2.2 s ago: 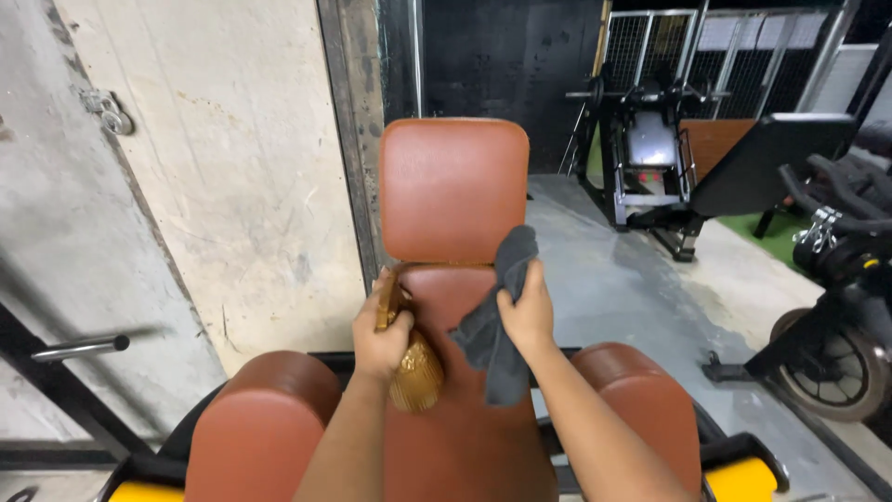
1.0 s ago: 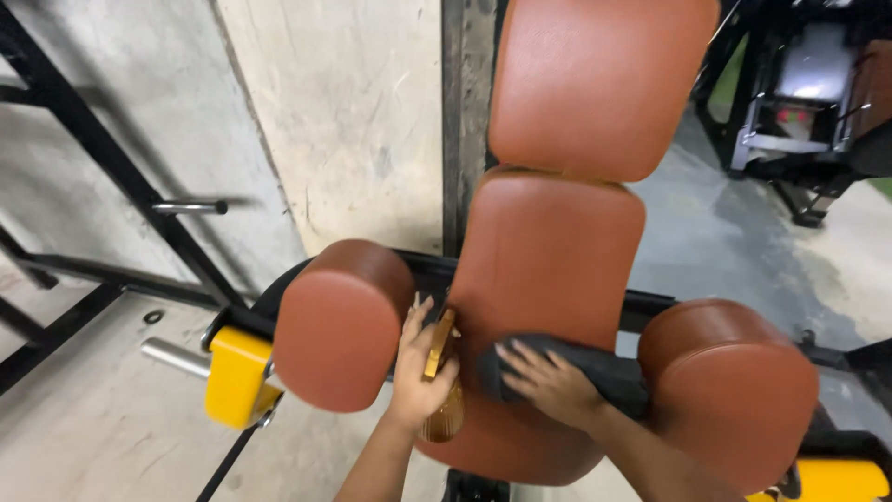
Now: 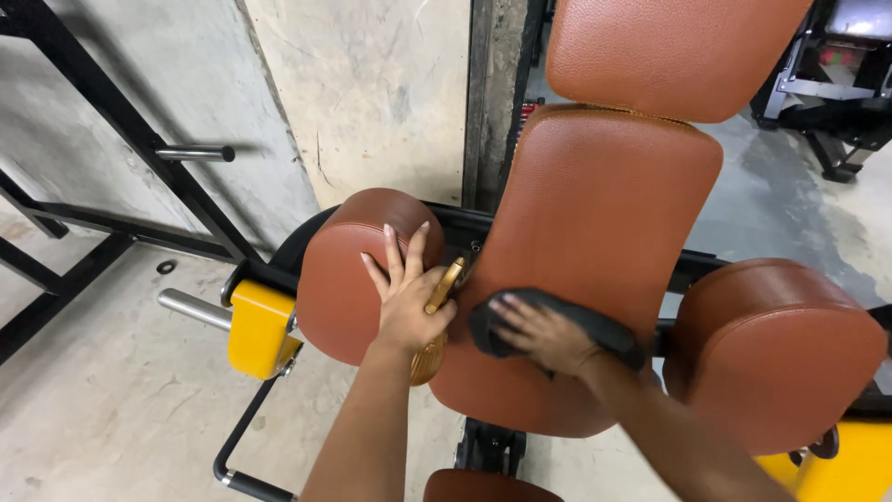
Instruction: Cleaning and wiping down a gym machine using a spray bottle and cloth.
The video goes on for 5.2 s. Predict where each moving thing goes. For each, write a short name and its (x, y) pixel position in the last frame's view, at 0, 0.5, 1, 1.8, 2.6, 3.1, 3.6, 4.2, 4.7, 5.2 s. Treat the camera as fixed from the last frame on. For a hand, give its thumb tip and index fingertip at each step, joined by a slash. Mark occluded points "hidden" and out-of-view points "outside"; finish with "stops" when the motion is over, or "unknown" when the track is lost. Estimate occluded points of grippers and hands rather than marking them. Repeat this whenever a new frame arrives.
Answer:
amber spray bottle with gold nozzle: (431, 335) (435, 337) (433, 339) (474, 323) (546, 319) (534, 316) (478, 331) (431, 338) (407, 336) (402, 345)
dark grey cloth: (555, 323) (535, 202) (527, 280) (633, 329) (659, 334) (710, 270) (610, 183) (487, 340) (514, 253) (479, 349)
left hand: (453, 310)/(454, 278) (454, 314)/(459, 279) (455, 318)/(454, 284) (492, 300)/(487, 268) (564, 297)/(569, 267) (553, 295)/(562, 262) (492, 304)/(499, 267) (443, 312)/(451, 279) (426, 327)/(445, 299) (417, 342)/(441, 313)
right hand: (527, 337)/(499, 321) (487, 209)/(491, 147) (508, 289)/(488, 250) (642, 303)/(682, 284) (671, 313)/(672, 297) (650, 255)/(668, 230) (638, 110)/(629, 87) (505, 366)/(482, 336) (487, 294)/(513, 246) (477, 348)/(477, 329)

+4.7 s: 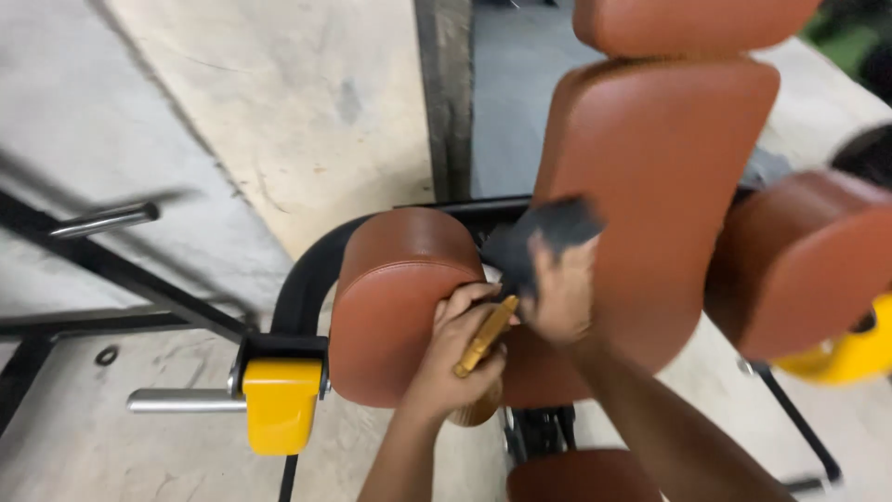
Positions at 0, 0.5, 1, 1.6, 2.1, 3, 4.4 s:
amber spray bottle with gold nozzle: (481, 374) (476, 384) (494, 390) (486, 395) (490, 379) (491, 370) (514, 375)
dark grey cloth: (541, 240) (523, 347) (544, 281) (587, 255) (554, 358) (554, 333) (552, 388)
left hand: (498, 356)/(509, 319) (490, 375)/(506, 334) (511, 378)/(524, 338) (508, 384)/(522, 351) (512, 372)/(525, 339) (509, 365)/(522, 334) (522, 377)/(527, 340)
right hand: (523, 290)/(538, 233) (520, 346)/(513, 326) (531, 308)/(555, 265) (574, 267)/(611, 219) (568, 380)/(553, 353) (517, 365)/(526, 327) (651, 346)/(660, 341)

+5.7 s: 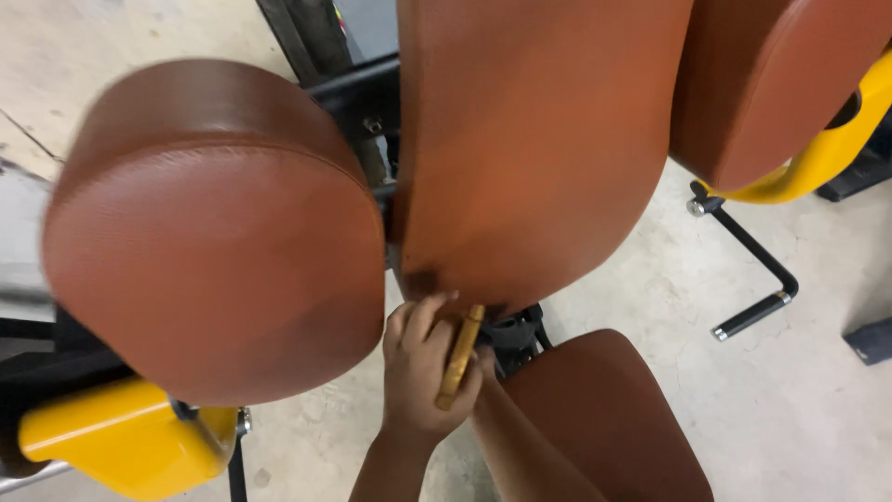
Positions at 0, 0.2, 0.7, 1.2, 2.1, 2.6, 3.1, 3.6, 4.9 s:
amber spray bottle with gold nozzle: (457, 368) (454, 382) (515, 450) (551, 486) (508, 477) (507, 484) (502, 484) (502, 479) (451, 479)
dark grey cloth: (502, 335) (513, 324) (621, 386) (641, 433) (547, 420) (628, 389) (509, 405) (612, 366) (511, 404)
left hand: (473, 360)/(458, 340) (463, 375)/(465, 339) (530, 421)/(530, 387) (570, 471)/(557, 427) (521, 460)/(511, 425) (520, 459)/(498, 411) (517, 462)/(499, 410) (515, 457)/(493, 411) (459, 462)/(438, 420)
right hand: (531, 289)/(536, 279) (561, 271)/(553, 262) (642, 385)/(648, 359) (609, 455)/(628, 411) (542, 448)/(523, 409) (621, 392)/(625, 357) (485, 407)/(485, 389) (609, 343)/(610, 327) (478, 429)/(474, 404)

